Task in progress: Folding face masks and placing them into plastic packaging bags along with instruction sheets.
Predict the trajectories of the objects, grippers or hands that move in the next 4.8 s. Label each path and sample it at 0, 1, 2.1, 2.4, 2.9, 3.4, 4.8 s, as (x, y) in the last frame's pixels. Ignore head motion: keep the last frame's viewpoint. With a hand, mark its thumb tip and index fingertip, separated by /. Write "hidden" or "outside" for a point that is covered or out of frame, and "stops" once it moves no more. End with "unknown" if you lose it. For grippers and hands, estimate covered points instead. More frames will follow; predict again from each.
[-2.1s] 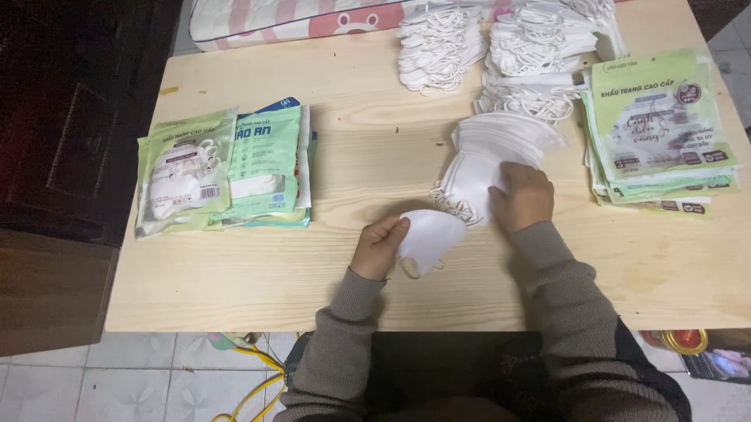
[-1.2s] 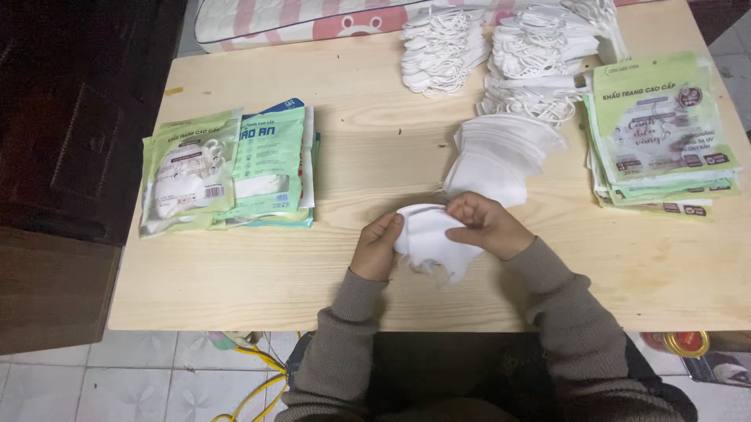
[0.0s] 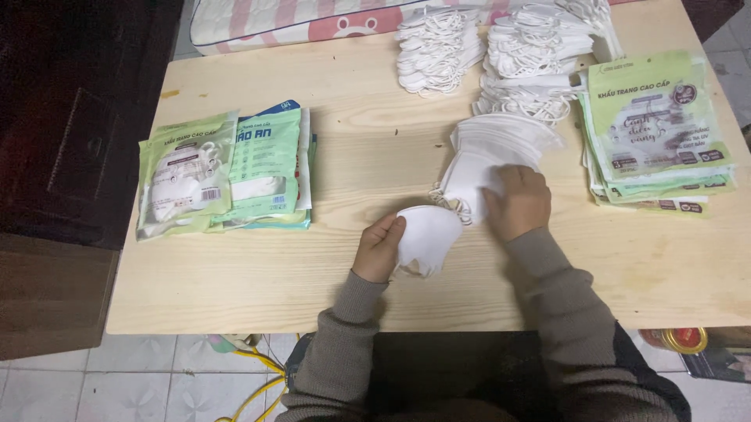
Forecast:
white face mask: (473, 183) (470, 188) (437, 239) hidden hidden hidden hidden
white face mask: hidden hidden hidden hidden (471, 182) (472, 182) (436, 234)
right hand: (485, 187)/(499, 169) (491, 186)/(501, 160) (440, 217)/(440, 212) (436, 218)/(436, 215) (488, 193)/(505, 168) (490, 188)/(501, 169) (441, 220)/(445, 213)

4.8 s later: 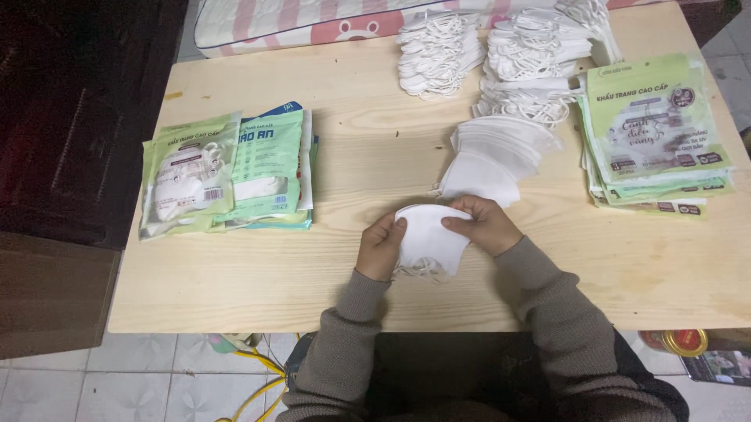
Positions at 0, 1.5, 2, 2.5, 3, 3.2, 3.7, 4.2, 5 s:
white face mask: (479, 178) (439, 229) hidden hidden hidden hidden hidden hidden hidden
white face mask: hidden hidden (468, 180) (469, 181) (494, 173) (473, 214) (453, 235) hidden hidden
white face mask: hidden hidden hidden hidden hidden hidden hidden (487, 158) (458, 229)
left hand: (405, 218)/(412, 211) (398, 215)/(403, 209) (399, 215)/(404, 210) (402, 217)/(406, 198) (409, 227)/(420, 222) (407, 223)/(416, 213) (420, 218)/(424, 215) (417, 216)/(422, 216) (409, 209)/(416, 208)
right hand: (441, 221)/(445, 214) (454, 206)/(456, 205) (470, 191)/(481, 184) (487, 194)/(496, 174) (525, 164)/(526, 159) (490, 200)/(486, 190) (456, 217)/(454, 211) (510, 170)/(518, 145) (471, 207)/(468, 202)

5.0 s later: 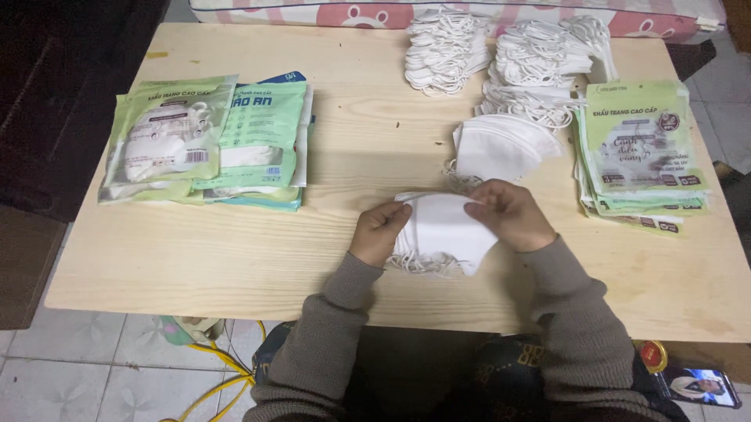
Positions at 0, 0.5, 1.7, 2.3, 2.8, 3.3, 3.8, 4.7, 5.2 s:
white face mask: hidden hidden (482, 163) (491, 166) (447, 221) hidden hidden hidden hidden
white face mask: hidden hidden hidden hidden hidden (483, 159) (474, 172) (446, 224) hidden
left hand: (406, 203)/(412, 203) (416, 211)/(421, 209) (422, 210)/(424, 200) (408, 205)/(415, 200) (406, 201)/(416, 199) (409, 206)/(415, 200) (413, 210)/(418, 204) (405, 208)/(413, 205) (406, 206)/(411, 202)
right hand: (469, 205)/(467, 200) (455, 213)/(456, 207) (508, 169)/(511, 163) (526, 158)/(535, 155) (464, 199)/(466, 194) (469, 188)/(472, 181) (502, 179)/(510, 165) (465, 204)/(463, 200) (458, 209)/(459, 204)

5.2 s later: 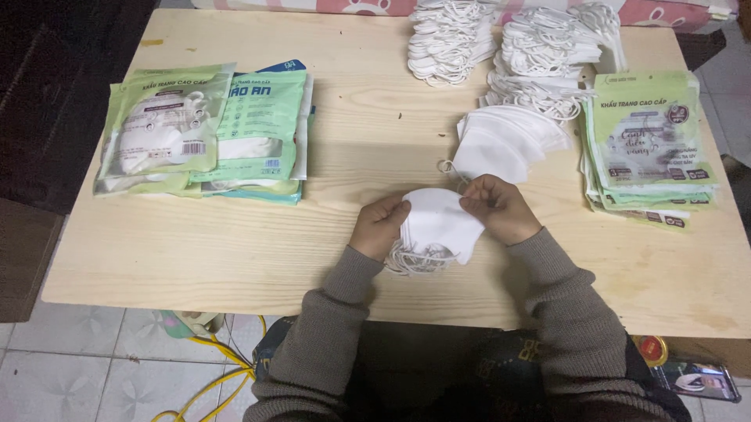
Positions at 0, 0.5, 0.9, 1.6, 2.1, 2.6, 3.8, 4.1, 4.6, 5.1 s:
white face mask: (486, 157) (486, 157) (476, 168) (444, 219) hidden hidden hidden hidden hidden hidden
white face mask: hidden hidden hidden hidden (496, 146) (496, 148) (442, 210) hidden hidden hidden
white face mask: hidden hidden hidden hidden hidden hidden hidden (495, 143) (495, 143) (481, 151)
left hand: (408, 198)/(414, 194) (412, 205)/(418, 198) (411, 207)/(417, 204) (407, 206)/(413, 200) (413, 207)/(415, 202) (406, 204)/(409, 192) (406, 189)/(414, 189) (406, 194)/(411, 196) (411, 207)/(414, 216) (407, 206)/(412, 212)
right hand: (461, 202)/(462, 196) (499, 172)/(501, 162) (497, 176)/(506, 169) (456, 201)/(456, 202) (447, 201)/(447, 199) (517, 167)/(539, 136) (480, 194)/(477, 187) (485, 185)/(480, 182) (514, 164)/(533, 137) (514, 162)/(518, 160)

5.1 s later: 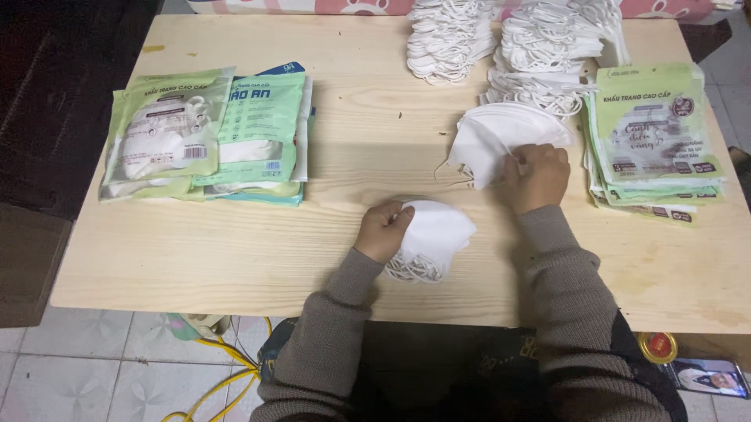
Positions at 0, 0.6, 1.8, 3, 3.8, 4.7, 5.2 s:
stack of white face masks: (433, 237) (418, 234) (435, 227) (430, 224) (437, 233) (436, 231) (429, 224)
white face mask: (481, 149) (457, 204) hidden hidden hidden hidden hidden
white face mask: hidden (497, 136) (488, 142) (437, 211) hidden hidden hidden
white face mask: hidden hidden hidden (498, 140) (491, 139) (481, 147) (433, 211)
left hand: (408, 205)/(413, 211) (396, 192)/(406, 191) (405, 194)/(410, 190) (397, 191)/(407, 188) (409, 212)/(427, 206) (406, 209)/(423, 199) (407, 190)/(415, 206)
right hand: (514, 159)/(518, 157) (488, 178)/(490, 171) (506, 159)/(524, 141) (463, 203)/(455, 187) (508, 166)/(525, 134) (499, 165)/(509, 140) (449, 215)/(446, 184)

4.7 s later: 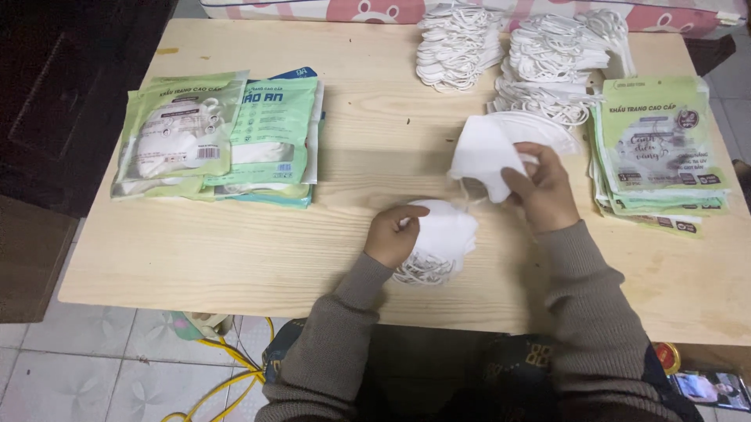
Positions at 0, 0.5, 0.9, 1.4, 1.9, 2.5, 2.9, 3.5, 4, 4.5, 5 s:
stack of white face masks: (440, 238) (433, 231) (437, 233) (443, 243) (441, 239) (435, 230) (437, 221) (422, 210) (416, 200) (432, 217) (433, 222)
white face mask: (486, 156) (438, 218) hidden hidden hidden hidden hidden hidden hidden hidden hidden
white face mask: hidden hidden (500, 145) (500, 145) (499, 149) (449, 203) hidden hidden hidden hidden hidden
small bunch of white face masks: hidden hidden hidden hidden hidden hidden hidden (448, 245) (437, 251) (502, 160) (501, 166)
left hand: (411, 215)/(428, 205) (412, 196)/(420, 212) (417, 201)/(423, 210) (418, 212)/(420, 214) (419, 201)/(420, 197) (400, 196)/(412, 194) (401, 193)/(411, 188) (384, 187)/(393, 176) (376, 185)/(385, 174) (405, 196)/(413, 187) (417, 200)/(424, 193)
right hand: (503, 174)/(513, 149) (454, 222)/(451, 191) (455, 216)/(457, 212) (518, 169)/(532, 133) (528, 151)/(527, 149) (475, 196)/(473, 194) (465, 204)/(464, 201) (482, 189)/(483, 182) (423, 241)/(439, 207) (524, 168)/(540, 132) (525, 162)/(535, 155)

